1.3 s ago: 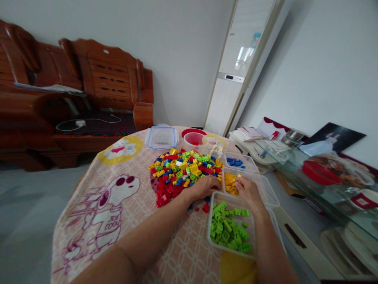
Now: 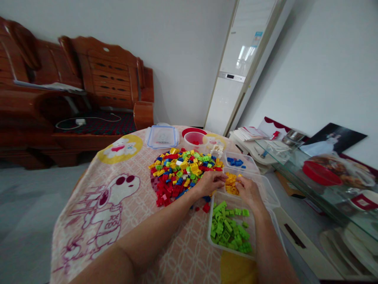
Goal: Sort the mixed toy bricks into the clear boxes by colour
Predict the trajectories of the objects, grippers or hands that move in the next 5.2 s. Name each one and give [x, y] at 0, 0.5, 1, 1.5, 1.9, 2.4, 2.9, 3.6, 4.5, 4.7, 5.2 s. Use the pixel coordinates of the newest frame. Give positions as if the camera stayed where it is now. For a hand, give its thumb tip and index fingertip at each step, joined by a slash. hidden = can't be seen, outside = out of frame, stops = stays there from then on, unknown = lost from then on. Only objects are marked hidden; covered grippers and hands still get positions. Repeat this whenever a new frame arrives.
left hand: [223, 185]/[228, 179] [213, 188]/[215, 188] [212, 189]/[215, 191] [222, 183]/[227, 181] [214, 186]/[219, 183] [213, 192]/[217, 193] [214, 185]/[217, 183] [213, 185]/[219, 183] [216, 183]/[219, 182] [222, 185]/[226, 181] [210, 190]/[214, 190]

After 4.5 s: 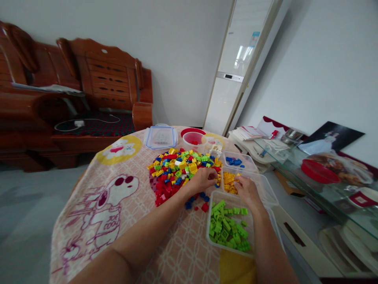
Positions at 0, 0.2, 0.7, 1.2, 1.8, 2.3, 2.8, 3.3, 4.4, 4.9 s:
left hand: [214, 183]/[217, 181] [221, 185]/[225, 181] [209, 189]/[213, 189] [209, 197]/[212, 198] [209, 197]/[212, 198] [222, 186]/[227, 180] [184, 178]/[185, 180] [190, 183]/[193, 185] [196, 183]/[200, 182] [195, 181]/[201, 181]

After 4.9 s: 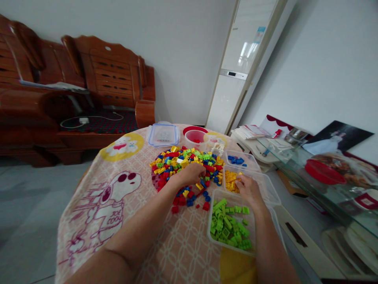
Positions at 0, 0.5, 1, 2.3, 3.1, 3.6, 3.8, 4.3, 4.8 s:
left hand: [197, 179]/[203, 179] [197, 187]/[202, 185] [216, 181]/[218, 180] [190, 193]/[200, 187] [188, 187]/[196, 182] [189, 188]/[194, 186] [196, 179]/[198, 179] [222, 180]/[228, 169] [207, 180]/[211, 180]

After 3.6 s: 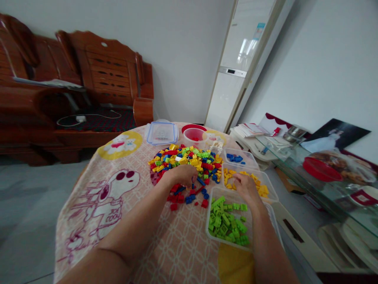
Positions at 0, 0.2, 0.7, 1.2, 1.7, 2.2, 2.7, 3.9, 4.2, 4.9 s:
left hand: [188, 186]/[193, 183] [194, 177]/[197, 176] [220, 177]/[226, 167] [205, 178]/[209, 178] [199, 181]/[205, 182] [206, 177]/[207, 177] [216, 177]/[219, 176] [163, 153]/[164, 152] stops
right hand: [235, 180]/[229, 178] [235, 180]/[230, 179] [236, 178]/[231, 177] [237, 177]/[232, 176] [236, 178]/[232, 179] [236, 177]/[231, 178] [227, 177]/[223, 173] [240, 155]/[241, 153] [211, 175]/[211, 181] [205, 187]/[201, 187]

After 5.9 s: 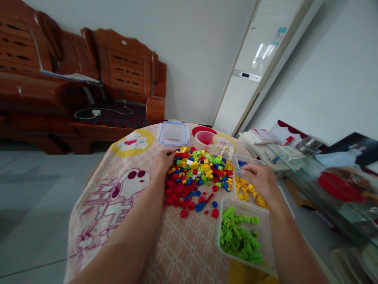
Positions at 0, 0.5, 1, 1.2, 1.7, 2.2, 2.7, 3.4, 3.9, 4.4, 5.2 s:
small blue brick: [214, 204] [216, 197] [217, 189] [238, 168] hidden hidden hidden hidden hidden hidden hidden
small blue brick: [202, 204] [202, 204] [202, 204] [202, 204] [202, 204] [202, 200] [202, 194] [239, 171] hidden hidden hidden
square blue brick: [198, 207] [198, 207] [198, 207] [198, 207] [198, 207] [198, 207] [198, 207] [198, 207] [198, 207] [198, 207] [238, 166]
right hand: [244, 171]/[240, 171] [216, 202]/[213, 203] [218, 192]/[212, 192] [238, 172]/[233, 166] [221, 178]/[216, 179] [208, 202]/[203, 205] [204, 196]/[201, 195] [241, 172]/[240, 170] [234, 172]/[231, 170] [197, 215]/[196, 208] [237, 170]/[235, 163]

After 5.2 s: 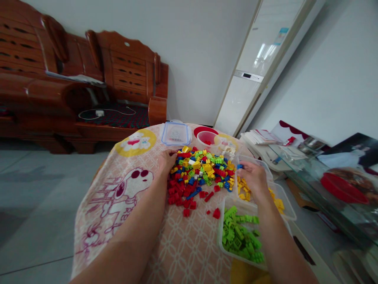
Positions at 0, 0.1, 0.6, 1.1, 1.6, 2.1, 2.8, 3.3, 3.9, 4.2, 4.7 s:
square blue brick: [240, 166] [252, 161] hidden hidden hidden hidden hidden hidden hidden hidden hidden
right hand: [239, 170]/[237, 163] [250, 167]/[252, 158] [205, 182]/[198, 178] [203, 191]/[201, 192] [202, 190]/[203, 195] [238, 166]/[235, 164] [191, 200]/[186, 185] [191, 194]/[187, 183] [193, 193]/[192, 191] [196, 190]/[191, 185] [199, 191]/[196, 187]

